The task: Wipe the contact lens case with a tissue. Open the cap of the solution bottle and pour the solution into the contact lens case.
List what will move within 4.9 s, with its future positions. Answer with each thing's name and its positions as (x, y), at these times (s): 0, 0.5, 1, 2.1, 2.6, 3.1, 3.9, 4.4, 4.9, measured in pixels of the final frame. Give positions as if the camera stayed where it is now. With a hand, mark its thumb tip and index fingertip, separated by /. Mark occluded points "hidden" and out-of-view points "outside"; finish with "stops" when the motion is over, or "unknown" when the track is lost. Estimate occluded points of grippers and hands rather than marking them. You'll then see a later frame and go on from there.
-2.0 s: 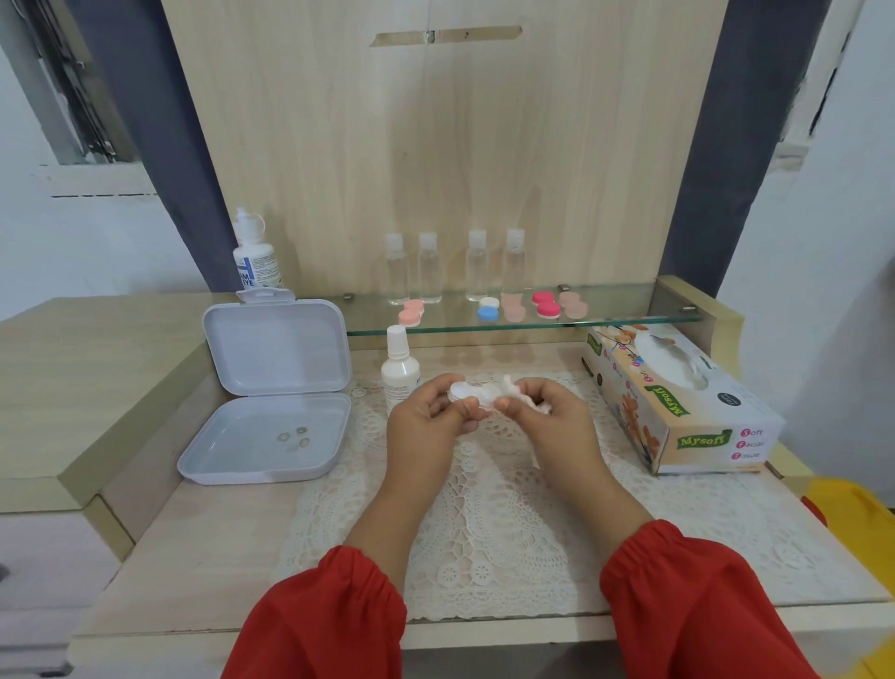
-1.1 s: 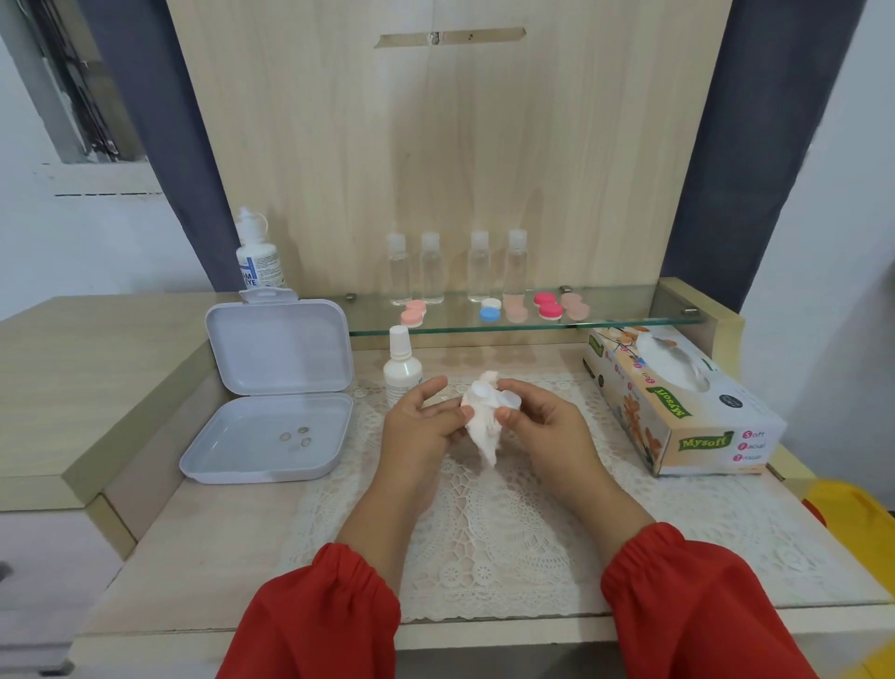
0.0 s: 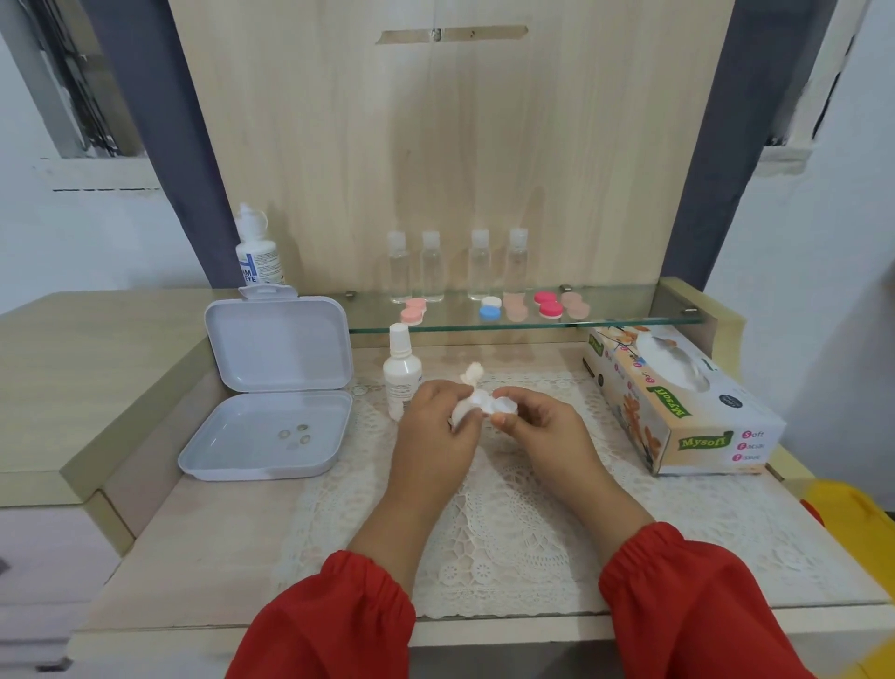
white contact lens case: (495, 405) (485, 428) (487, 435) hidden hidden hidden (480, 438) stops
white tissue: (468, 399) (468, 413) (430, 428) outside hidden hidden hidden hidden hidden
white solution bottle: (401, 379) (401, 379) (401, 379) (401, 379) (401, 379) (401, 379) (401, 379) (404, 375) (434, 394)
white bottle cap: (399, 336) (399, 336) (399, 336) (399, 336) (399, 336) (399, 336) (399, 336) (399, 336) (479, 362)
left hand: (472, 405)/(474, 382) (468, 439)/(470, 429) (427, 433)/(434, 416) outside outside outside (297, 405)/(327, 399) (445, 398)/(403, 356) (436, 378)/(441, 358)
right hand: (493, 412)/(488, 393) (488, 434)/(477, 413) (505, 441)/(490, 403) outside outside outside (340, 410)/(325, 418) (465, 361)/(464, 375) (481, 346)/(480, 361)

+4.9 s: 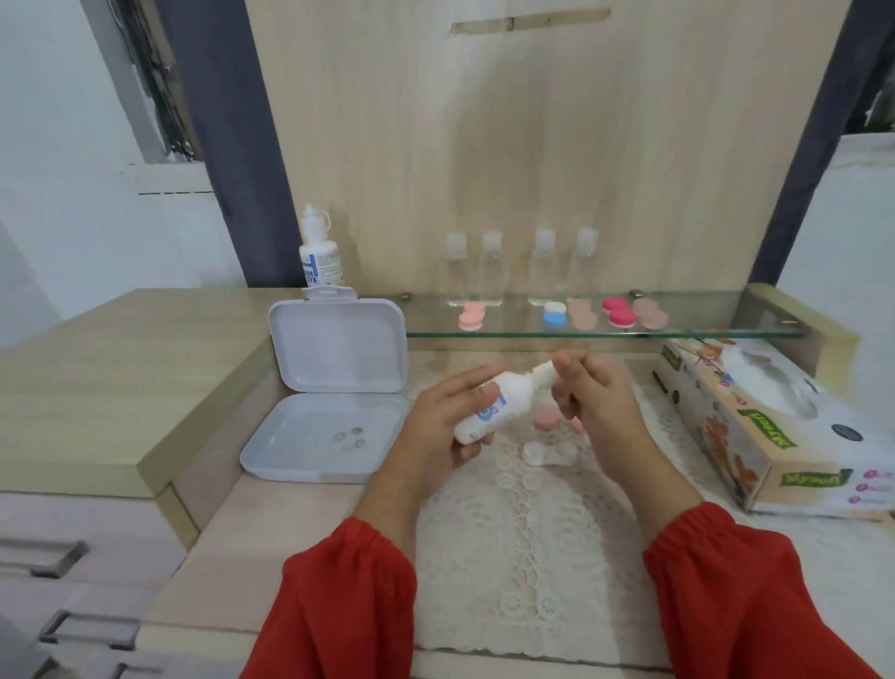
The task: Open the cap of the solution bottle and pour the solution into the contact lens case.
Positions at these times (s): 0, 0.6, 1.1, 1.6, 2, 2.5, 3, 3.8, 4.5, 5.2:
white contact lens case: (550, 454) (550, 454) (550, 454) (550, 454) (550, 454) (548, 454) (543, 406) stops
white solution bottle: (495, 405) (488, 406) (480, 406) (472, 398) (460, 383) (460, 384) (440, 360) (450, 373) stops
white bottle cap: (545, 374) (538, 380) (536, 370) (548, 378) (503, 413) stops
left hand: (499, 389)/(504, 367) (485, 388)/(488, 386) (478, 383)/(488, 385) (467, 376)/(474, 384) (447, 374)/(458, 365) (442, 360)/(460, 364) (430, 355)/(438, 358) (457, 359)/(447, 361) stops
right hand: (549, 356)/(548, 373) (546, 371)/(541, 352) (543, 372)/(551, 328) (543, 383)/(557, 350) (495, 420)/(498, 379) (548, 472)/(553, 448) (541, 416)/(542, 404) (541, 413)/(542, 396) stops

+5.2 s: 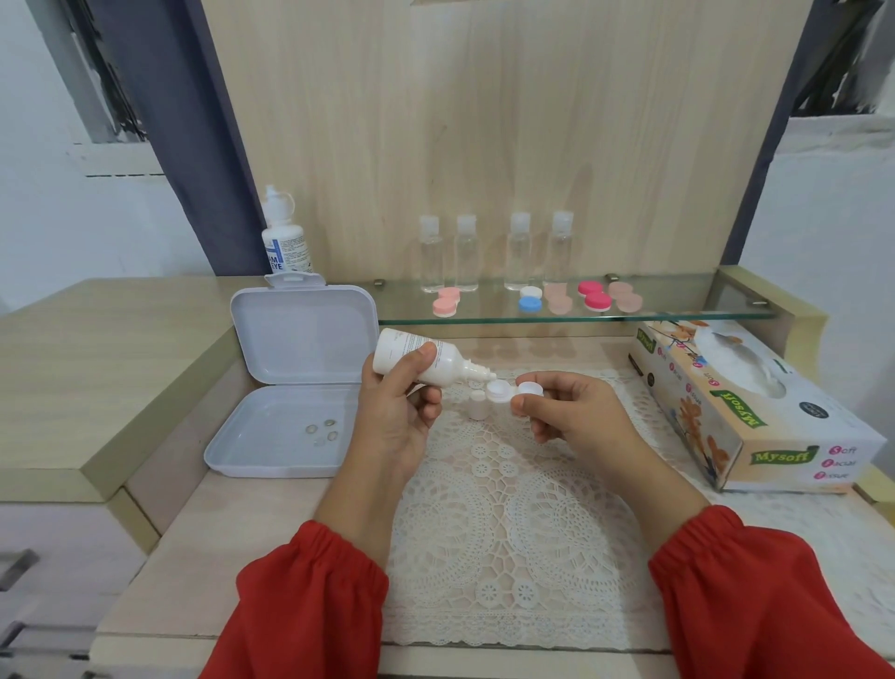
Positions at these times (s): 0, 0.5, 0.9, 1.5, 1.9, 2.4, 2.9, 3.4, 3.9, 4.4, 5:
white solution bottle: (424, 358) (424, 358) (424, 358) (425, 359) (423, 357) (431, 358) (450, 363) stops
left hand: (434, 348)/(413, 346) (433, 347)/(413, 345) (434, 348)/(413, 344) (433, 348)/(412, 345) (433, 347)/(412, 344) (440, 345)/(425, 345) (466, 355)/(445, 349) stops

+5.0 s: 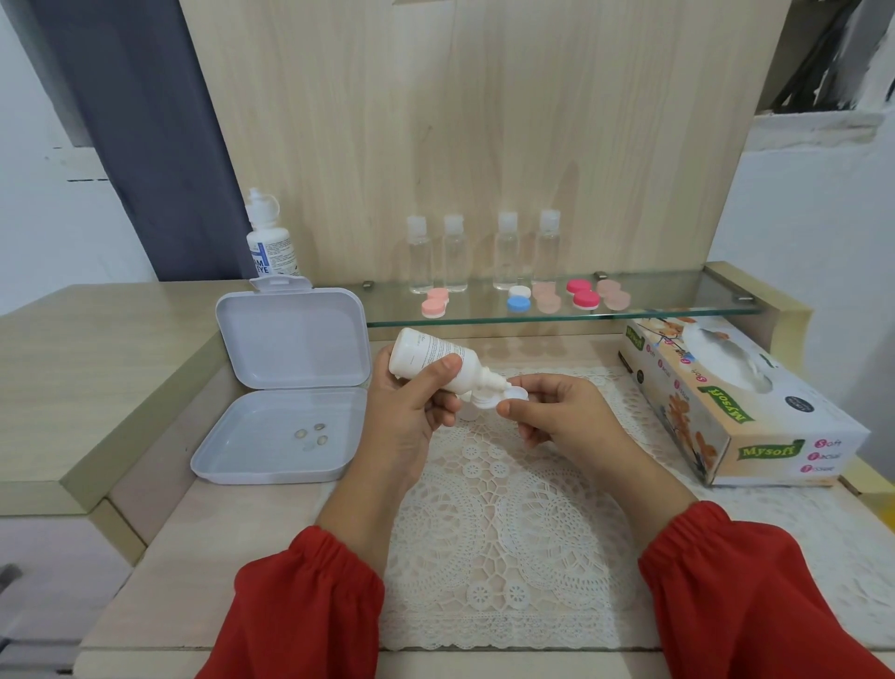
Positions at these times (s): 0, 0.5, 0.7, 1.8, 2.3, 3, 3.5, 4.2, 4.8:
white contact lens case: (499, 398) (501, 399) (508, 416) (513, 440) stops
white solution bottle: (439, 361) (427, 360) (417, 358) (412, 360) (418, 363) (432, 365) (431, 363) (448, 372) (437, 373)
white bottle cap: (467, 407) (467, 407) (467, 407) (493, 360) (493, 355) (502, 363) (498, 361) (496, 338) (435, 331)
left hand: (457, 358)/(433, 349) (435, 345)/(420, 343) (423, 342)/(407, 340) (415, 343)/(413, 347) (423, 348)/(413, 350) (438, 349)/(432, 354) (437, 349)/(431, 354) (467, 391)/(450, 356) (460, 384)/(430, 365)
right hand: (499, 409)/(500, 389) (499, 411)/(501, 395) (503, 425)/(509, 412) (494, 355)/(497, 342) (506, 364)/(499, 335) (518, 335)/(502, 382) (514, 359)/(505, 367) (541, 339)/(526, 384) (513, 450)/(521, 416)

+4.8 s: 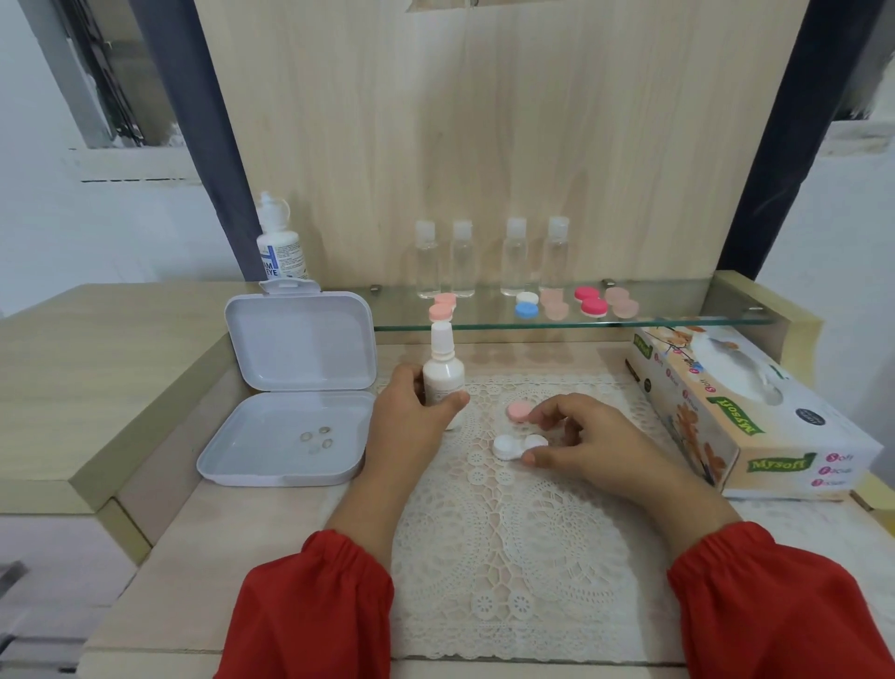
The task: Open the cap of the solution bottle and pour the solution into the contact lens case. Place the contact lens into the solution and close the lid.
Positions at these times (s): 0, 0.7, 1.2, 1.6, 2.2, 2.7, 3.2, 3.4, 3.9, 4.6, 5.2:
pink lens case lid: (519, 410) (514, 427) (510, 439) stops
left hand: (466, 390)/(437, 370) (502, 432)/(531, 403) (519, 432)/(525, 427) (525, 440)/(524, 437) (511, 448)/(527, 428) (520, 447)/(523, 428) (525, 449)/(516, 421) (524, 451)/(522, 419) (532, 447)/(521, 417) (525, 445)/(522, 421) (513, 447)/(523, 436)
right hand: (519, 457)/(528, 424) (537, 456)/(542, 445) (531, 458)/(537, 445) (527, 461)/(533, 447) (526, 462)/(534, 447) (529, 463)/(533, 448) (527, 463)/(533, 447) (527, 462)/(533, 446) (525, 461)/(534, 446) (524, 460)/(533, 446) (541, 448)/(538, 415)

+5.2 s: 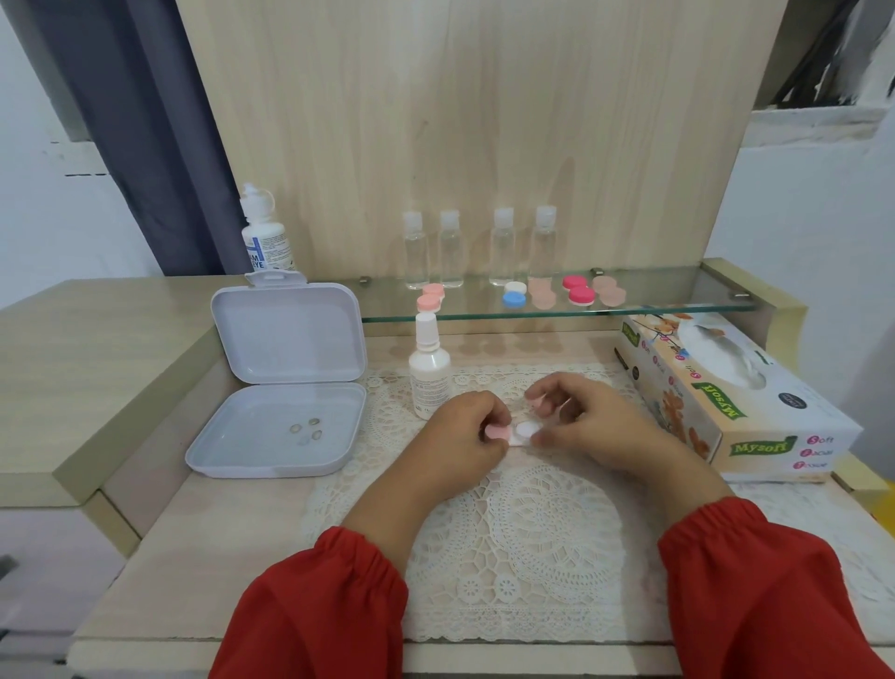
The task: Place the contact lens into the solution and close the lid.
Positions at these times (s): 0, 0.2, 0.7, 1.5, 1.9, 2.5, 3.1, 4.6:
pink lens case lid: (543, 406) (543, 403) (529, 422) (526, 429) stops
right hand: (529, 436)/(525, 404) (542, 401)/(538, 374) (523, 434)/(516, 417) (518, 450)/(511, 395) (519, 452)/(519, 408) (512, 451)/(515, 429) (520, 448)/(511, 421) (526, 444)/(513, 418)

